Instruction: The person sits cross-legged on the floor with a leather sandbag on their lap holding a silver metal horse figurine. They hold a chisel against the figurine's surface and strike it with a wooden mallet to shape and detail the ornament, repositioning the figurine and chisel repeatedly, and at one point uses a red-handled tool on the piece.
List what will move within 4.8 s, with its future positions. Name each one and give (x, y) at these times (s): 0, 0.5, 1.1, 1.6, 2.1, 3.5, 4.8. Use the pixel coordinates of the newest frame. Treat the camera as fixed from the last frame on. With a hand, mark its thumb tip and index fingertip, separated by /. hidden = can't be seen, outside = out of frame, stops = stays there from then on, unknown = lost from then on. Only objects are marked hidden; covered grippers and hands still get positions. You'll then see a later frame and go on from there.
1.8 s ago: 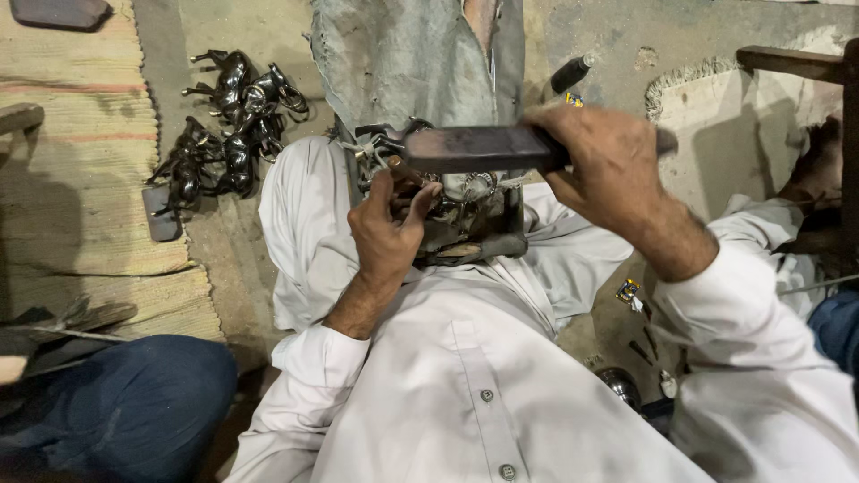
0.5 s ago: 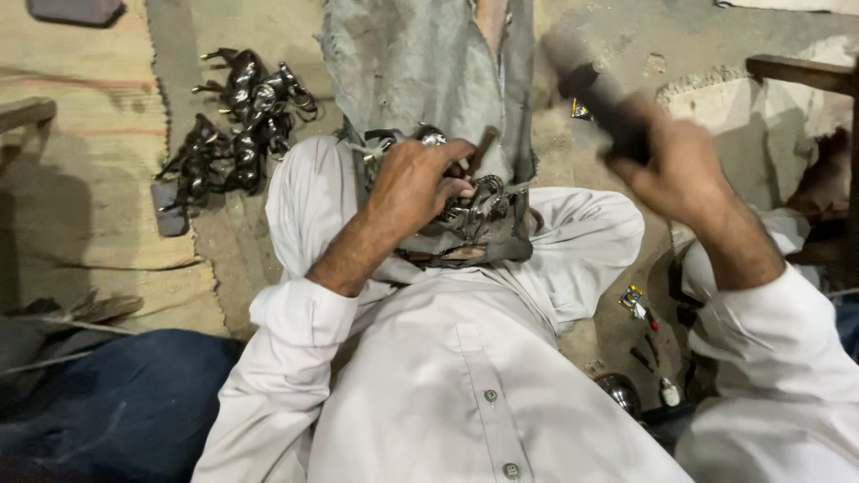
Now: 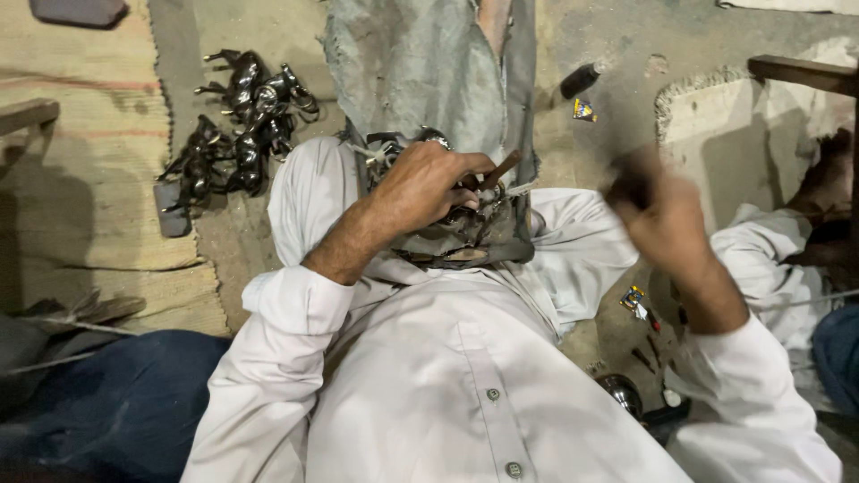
dark wooden mallet: (628, 154) (563, 218) (581, 214) (583, 213) (618, 204) (587, 229) (619, 194)
small metal chisel: (497, 173) (481, 155) (500, 188) (501, 190) (501, 191) (501, 194) (508, 194)
left hand: (477, 200)/(491, 170) (479, 195)/(485, 160) (483, 210)/(502, 176) (481, 209)/(501, 178) (478, 207)/(500, 185) (489, 213)/(509, 187) (486, 217)/(502, 191)
right hand: (603, 204)/(612, 172) (551, 249)/(562, 224) (585, 238)/(593, 208) (577, 226)/(592, 202) (601, 219)/(626, 194) (596, 255)/(597, 220) (621, 215)/(634, 183)

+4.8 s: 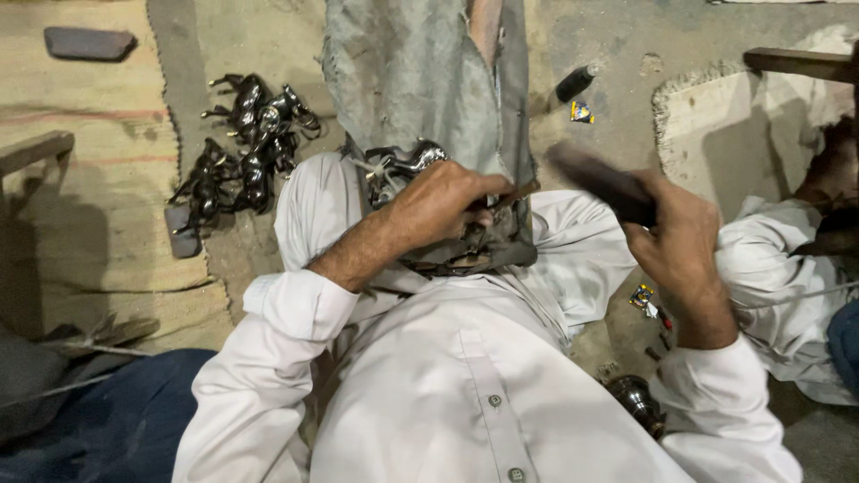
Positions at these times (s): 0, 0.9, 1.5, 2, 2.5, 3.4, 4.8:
small metal chisel: (510, 197) (276, 157) (253, 152) (294, 165) (329, 175) (330, 244) hidden
silver animal figurine: (429, 168) (429, 168) (429, 168) (429, 168) (432, 191) (438, 194) (444, 182)
grey cord strap: hidden (509, 200) (509, 200) (374, 175) (355, 165) (355, 255) (404, 246)
left hand: (490, 221)/(504, 194) (315, 165)/(294, 152) (267, 148)/(261, 136) (342, 94)/(371, 83) (351, 166)/(343, 150) (342, 249)/(352, 248) (394, 231)/(397, 218)
right hand: (624, 213)/(635, 180) (540, 262)/(540, 250) (447, 279)/(442, 272) (442, 307)/(501, 216) (490, 208)/(496, 181) (494, 189)/(486, 189) (498, 182)/(490, 184)

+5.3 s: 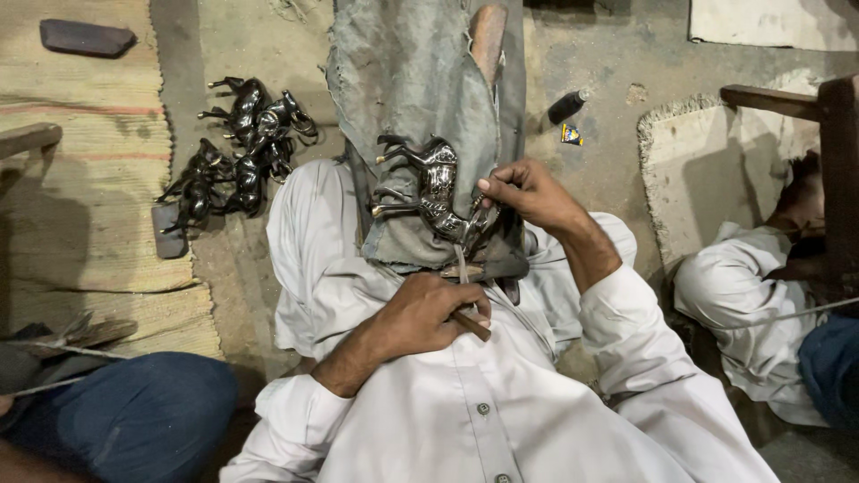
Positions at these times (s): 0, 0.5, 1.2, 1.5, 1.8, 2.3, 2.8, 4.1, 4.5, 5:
small metal chisel: (468, 322) (501, 331) (396, 268) (377, 237) (433, 342) (450, 353) (413, 291) (297, 177) hidden hidden
grey cord strap: (462, 266) (494, 250) (449, 229) (433, 204) (494, 287) (492, 298) (449, 263) (398, 215) (384, 215) (414, 228)
left hand: (469, 324)/(478, 314) (492, 331)/(520, 326) (384, 272)/(403, 258) (368, 250)/(383, 236) (423, 348)/(432, 335) (446, 351)/(463, 335) (436, 276)/(428, 262) (319, 187)/(309, 166) (326, 140)/(318, 122) (394, 133)/(387, 121)
right hand: (482, 184)/(485, 205) (478, 174)/(483, 202) (475, 186)/(469, 166) (480, 175)/(483, 157) (511, 215)/(506, 208) (486, 231)/(506, 203) (476, 274)/(470, 257) (487, 214)/(488, 208) stops

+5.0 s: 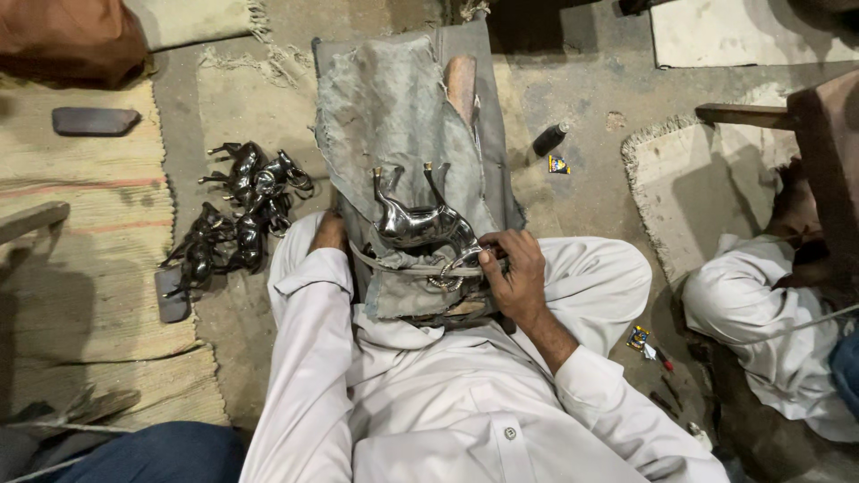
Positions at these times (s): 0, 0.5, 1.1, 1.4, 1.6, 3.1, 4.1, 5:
small metal chisel: hidden hidden hidden hidden hidden (428, 164) (451, 162) (453, 170)
silver animal figurine: (421, 225) (421, 227) (427, 227) (423, 226) (423, 227) (430, 245) stops
grey cord strap: (409, 271) (414, 270) (415, 271) (413, 270) (419, 271) (463, 274) stops
left hand: (383, 182)/(376, 171) (383, 181)/(377, 177) (376, 188)/(372, 181) (360, 162)/(365, 179) (360, 162)/(367, 179) (440, 202)/(434, 174) (456, 196)/(442, 170) (459, 199)/(444, 173)
right hand: (479, 252)/(484, 244) (479, 252)/(485, 244) (480, 252)/(486, 245) (479, 256)/(483, 249) (478, 257)/(483, 250) (511, 216)/(506, 197) (582, 141)/(573, 107) (580, 148)/(573, 106)

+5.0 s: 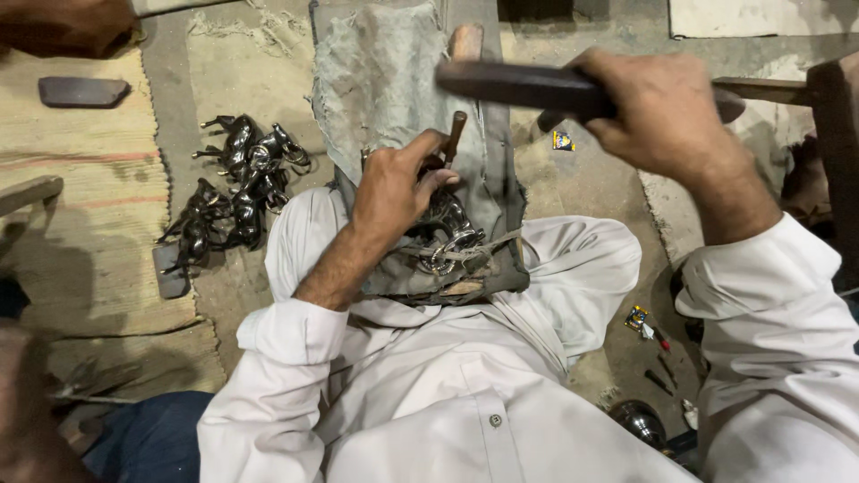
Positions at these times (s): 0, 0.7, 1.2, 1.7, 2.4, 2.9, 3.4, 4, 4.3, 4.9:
dark wooden mallet: (584, 93) (598, 116) (558, 94) (563, 51) (583, 120) (595, 138) (580, 126) (552, 99) (572, 94) (551, 73)
small metal chisel: (454, 142) (466, 151) (428, 144) (420, 153) (459, 156) (412, 130) (444, 155) (427, 167) (425, 160) (411, 164)
left hand: (460, 173)/(445, 145) (456, 185)/(457, 154) (437, 181)/(421, 153) (437, 182)/(415, 161) (454, 191)/(452, 156) (433, 169)/(424, 143) (447, 190)/(437, 161) (438, 193)/(417, 167) (434, 187)/(409, 163) (432, 193)/(406, 167)
right hand: (588, 118)/(582, 73) (588, 152)/(604, 123) (549, 139)/(569, 100) (552, 86)/(559, 34) (595, 152)/(600, 116) (580, 178)/(580, 154) (554, 157)/(568, 129) (552, 109)/(544, 72) (562, 105)/(544, 82) (558, 100)/(553, 44)

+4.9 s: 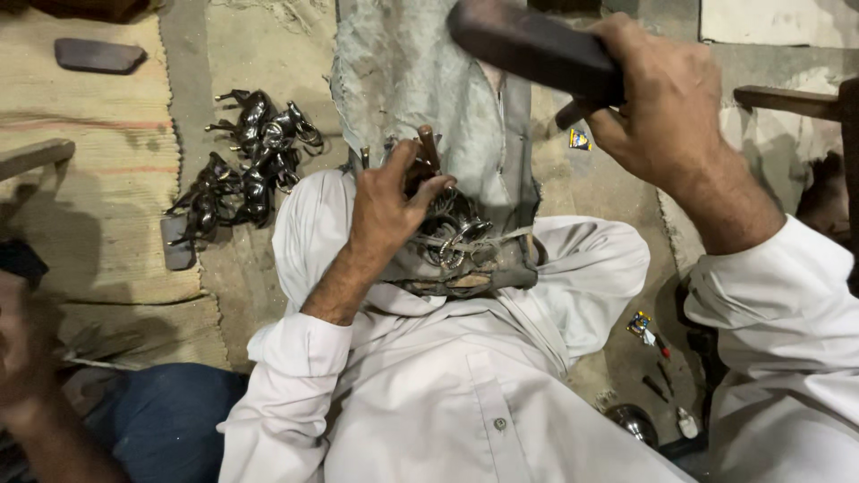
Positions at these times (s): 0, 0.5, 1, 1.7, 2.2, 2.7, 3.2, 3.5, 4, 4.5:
dark wooden mallet: (584, 64) (623, 134) (617, 169) (586, 100) (599, 126) (643, 124) (636, 150) (647, 159) (575, 159) (586, 63)
small metal chisel: (429, 150) (475, 160) (484, 162) (450, 167) (443, 162) (467, 166) (490, 176) (496, 178) (424, 143) (444, 142)
left hand: (449, 181)/(424, 153) (470, 188)/(469, 159) (474, 186)/(483, 158) (453, 192)/(442, 165) (455, 188)/(437, 154) (462, 192)/(457, 166) (473, 196)/(480, 174) (473, 201)/(484, 174) (447, 169)/(423, 154) (459, 171)/(437, 151)
right hand: (587, 93)/(589, 34) (622, 148)/(615, 119) (620, 191)/(619, 159) (597, 119)/(590, 83) (596, 144)/(587, 108) (639, 144)/(621, 106) (624, 167)/(641, 149) (614, 176)/(626, 165) (575, 178)/(581, 152) (575, 92)/(556, 53)

